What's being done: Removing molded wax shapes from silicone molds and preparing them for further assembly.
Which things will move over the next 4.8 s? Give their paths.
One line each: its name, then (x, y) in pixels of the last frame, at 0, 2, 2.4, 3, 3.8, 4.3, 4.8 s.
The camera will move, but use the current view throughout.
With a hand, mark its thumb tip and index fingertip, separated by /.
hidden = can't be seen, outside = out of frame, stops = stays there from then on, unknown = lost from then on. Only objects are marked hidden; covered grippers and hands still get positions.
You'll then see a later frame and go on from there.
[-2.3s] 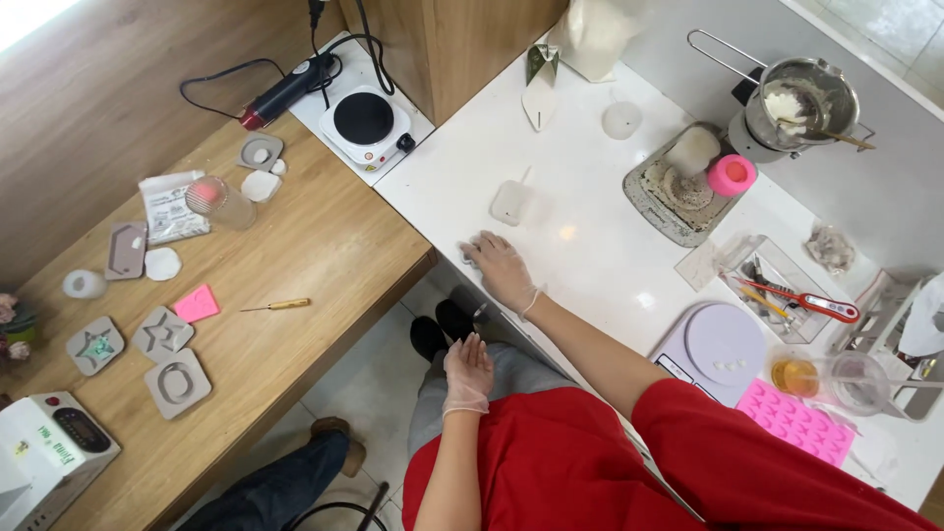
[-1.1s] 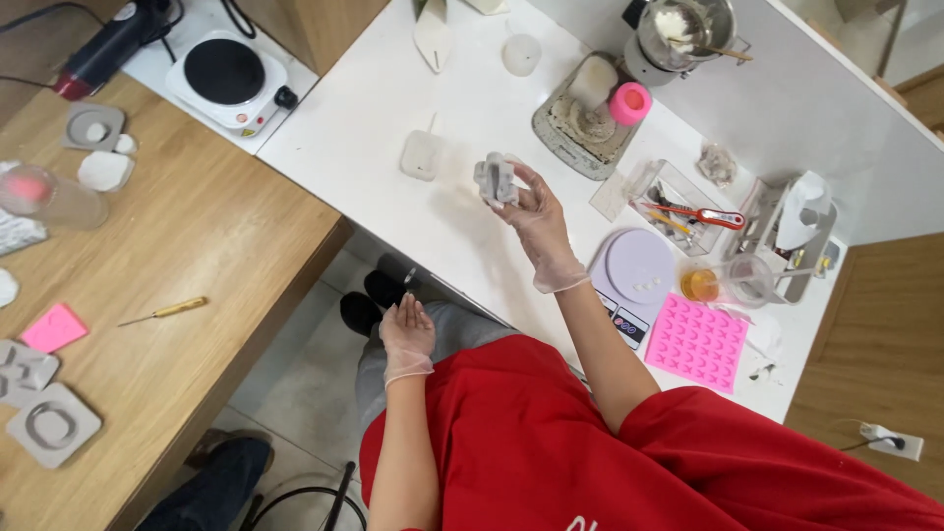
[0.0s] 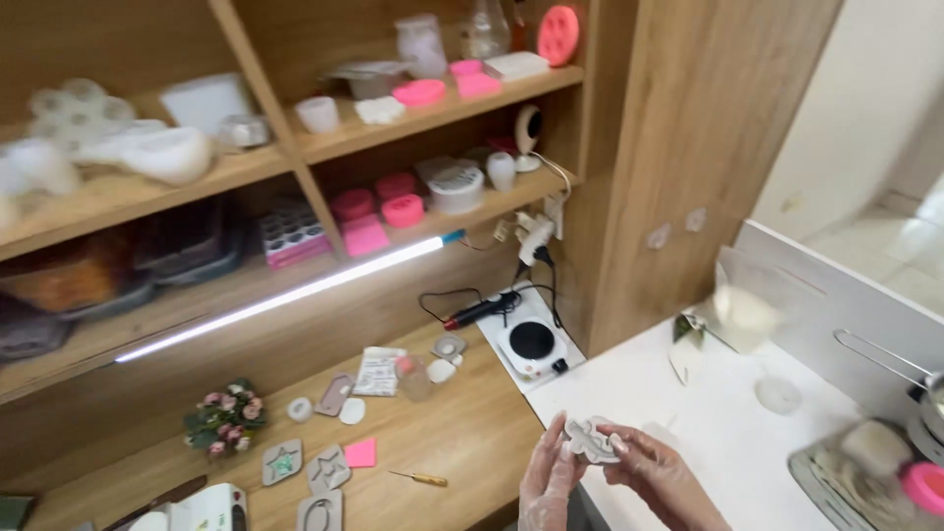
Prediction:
small grey silicone mold: (590, 440) outside hidden hidden hidden hidden hidden
translucent silicone mold with cream wax figure: (876, 447) (876, 447) (876, 447) (876, 447) (851, 432) (701, 431) (704, 455)
right hand: (620, 444)/(600, 431) outside (650, 204)/(643, 191) (802, 497)/(864, 504) (857, 439)/(880, 451) (671, 447)/(725, 442) (663, 506)/(760, 466)

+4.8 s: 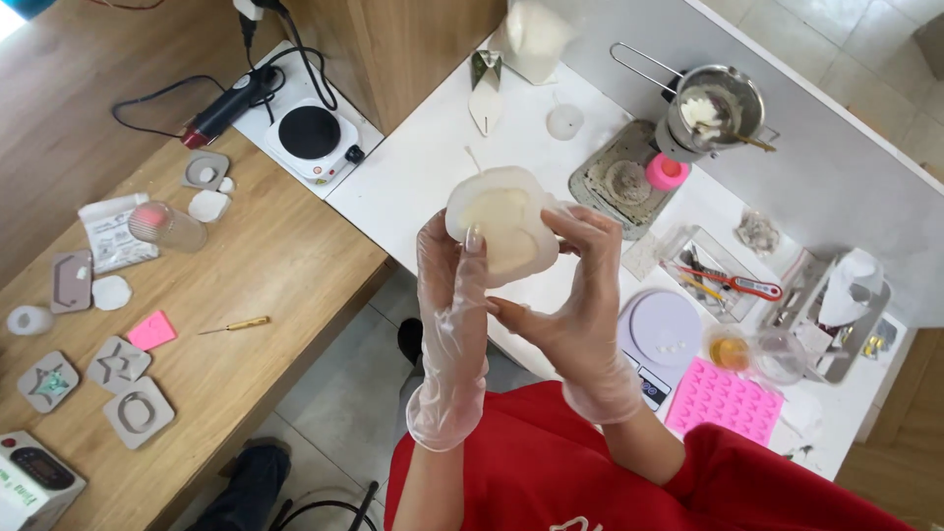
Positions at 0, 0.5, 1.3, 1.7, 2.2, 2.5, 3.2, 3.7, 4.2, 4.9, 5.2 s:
translucent silicone mold with cream wax figure: (501, 224) (471, 361) (499, 417) outside (236, 450) (145, 530) outside outside outside outside outside
left hand: (472, 237)/(463, 206) (499, 285)/(474, 268) (506, 329)/(489, 296) (426, 362)/(428, 314) (248, 393)/(249, 368) (226, 393)/(215, 370) (204, 424)/(198, 384) (190, 424)/(215, 383) (196, 458)/(216, 402) (147, 522)/(155, 459) outside/(130, 468)
right hand: (474, 290)/(549, 213) (498, 364)/(548, 289) (550, 296)/(541, 275) (453, 318)/(471, 311) (322, 304)/(348, 295) (257, 351)/(276, 329) (221, 376)/(241, 359) (239, 382)/(246, 364) (235, 418)/(245, 387) (286, 327)/(284, 350) (291, 318)/(289, 342)

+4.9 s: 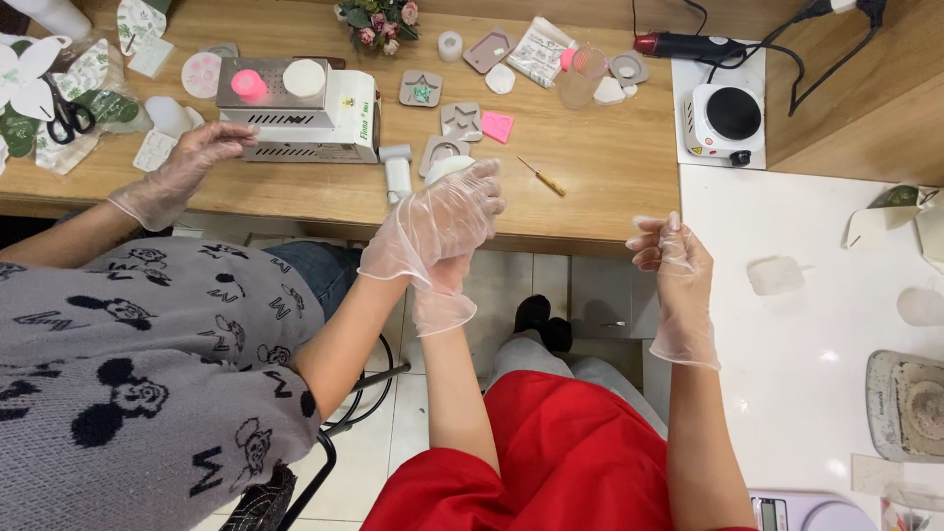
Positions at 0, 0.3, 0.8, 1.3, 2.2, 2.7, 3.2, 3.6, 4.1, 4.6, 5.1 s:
translucent silicone mold with cream wax figure: (450, 174) (433, 151) (87, 54) stops
left hand: (428, 213)/(468, 189) (419, 203)/(458, 177) (560, 244)/(586, 243) (564, 242)/(591, 258) (608, 230)/(582, 201) (686, 243)/(656, 183) (678, 268)/(714, 193) (728, 258)/(732, 194) (701, 260)/(717, 235) (691, 274)/(705, 261) (646, 276)/(620, 256)
right hand: (675, 216)/(641, 226) (681, 215)/(646, 225) (568, 262)/(567, 243) (577, 265)/(578, 264) (642, 242)/(641, 234) (682, 252)/(696, 244) (702, 267)/(703, 267) (766, 260)/(751, 273) (713, 265)/(694, 291) (702, 267)/(695, 299) (663, 266)/(653, 293)

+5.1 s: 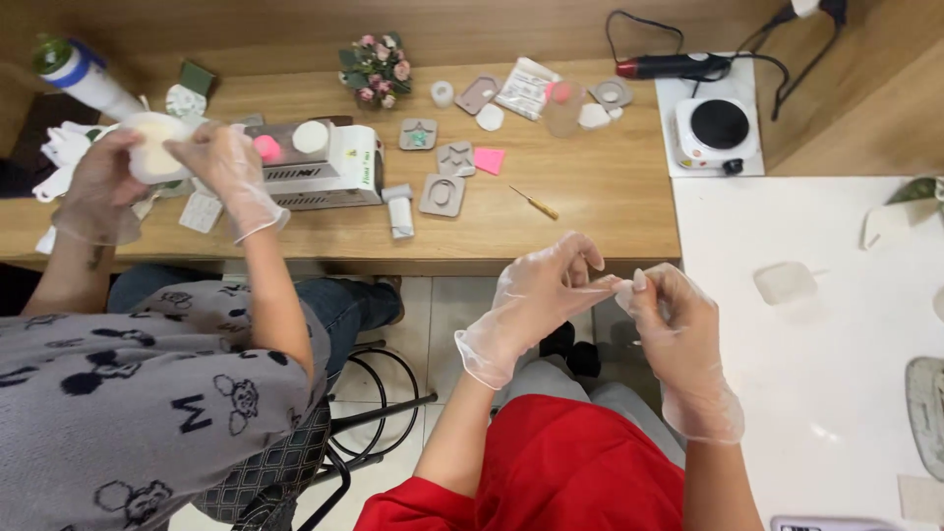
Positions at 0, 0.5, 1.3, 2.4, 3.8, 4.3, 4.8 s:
left hand: (617, 288)/(593, 271) (572, 287)/(563, 280) (570, 287)/(566, 291) (527, 283)/(544, 291) (453, 338)/(466, 375) (457, 389)/(445, 409) (481, 411)/(459, 417)
right hand: (635, 277)/(629, 305) (599, 270)/(596, 276) (574, 267)/(564, 246) (536, 299)/(520, 273) (478, 354)/(470, 326) (484, 338)/(473, 319) (484, 337)/(475, 325)

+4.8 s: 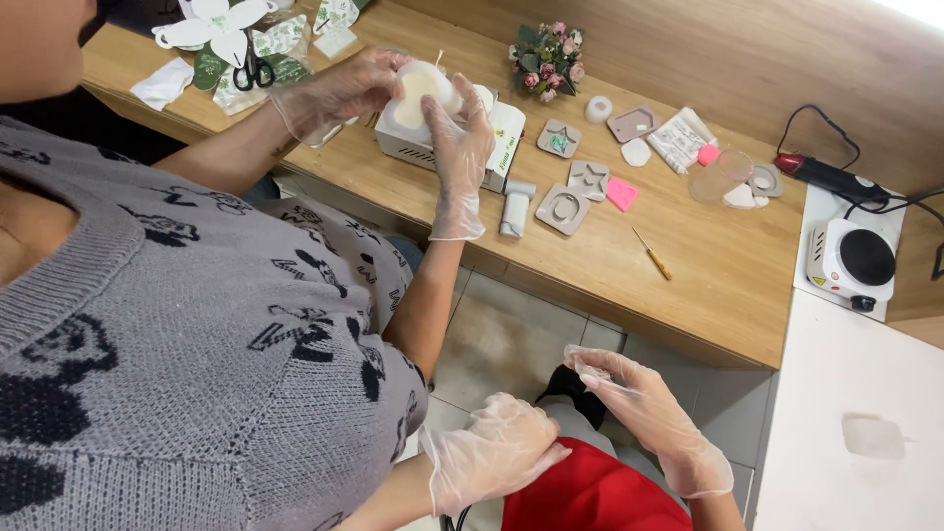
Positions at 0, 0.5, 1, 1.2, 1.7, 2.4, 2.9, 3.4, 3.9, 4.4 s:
translucent silicone mold with cream wax figure: (419, 97) (419, 97) (419, 97) (419, 97) (419, 97) (419, 97) (419, 97) (419, 97) (419, 97) (770, 259)
left hand: (561, 451)/(530, 445) (547, 457)/(522, 444) (540, 454)/(517, 441) (538, 454)/(514, 440) (534, 455)/(512, 441) (519, 454)/(505, 444) (520, 452)/(505, 443) (539, 387)/(526, 390) (571, 246)/(516, 198) (634, 253)/(623, 221)
right hand: (586, 378)/(572, 360) (589, 377)/(575, 365) (589, 371)/(573, 363) (590, 372)/(573, 362) (589, 368)/(570, 359) (588, 367)/(568, 362) (590, 365)/(568, 363) (598, 350)/(573, 344) (635, 225)/(622, 216) (682, 248)/(664, 232)

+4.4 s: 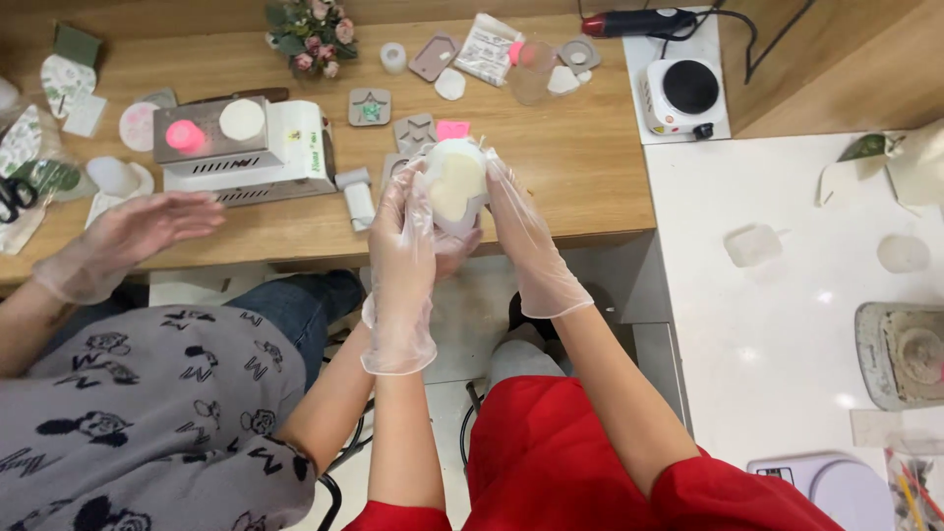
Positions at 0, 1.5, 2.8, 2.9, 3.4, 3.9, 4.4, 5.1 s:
translucent silicone mold with cream wax figure: (454, 184) outside (832, 408) (830, 409) (818, 411) (817, 414) (832, 414) (857, 425)
left hand: (444, 190)/(425, 160) (768, 365)/(734, 346) (723, 404)/(715, 352) (715, 404)/(716, 351) (700, 410)/(712, 356) (693, 407)/(713, 372) (689, 393)/(720, 361) (721, 377)/(741, 368)
right hand: (486, 164)/(475, 150) (781, 402)/(789, 360) (752, 435)/(728, 375) (754, 437)/(731, 376) (747, 436)/(729, 371) (762, 435)/(724, 373) (760, 404)/(732, 369) (783, 418)/(757, 394)

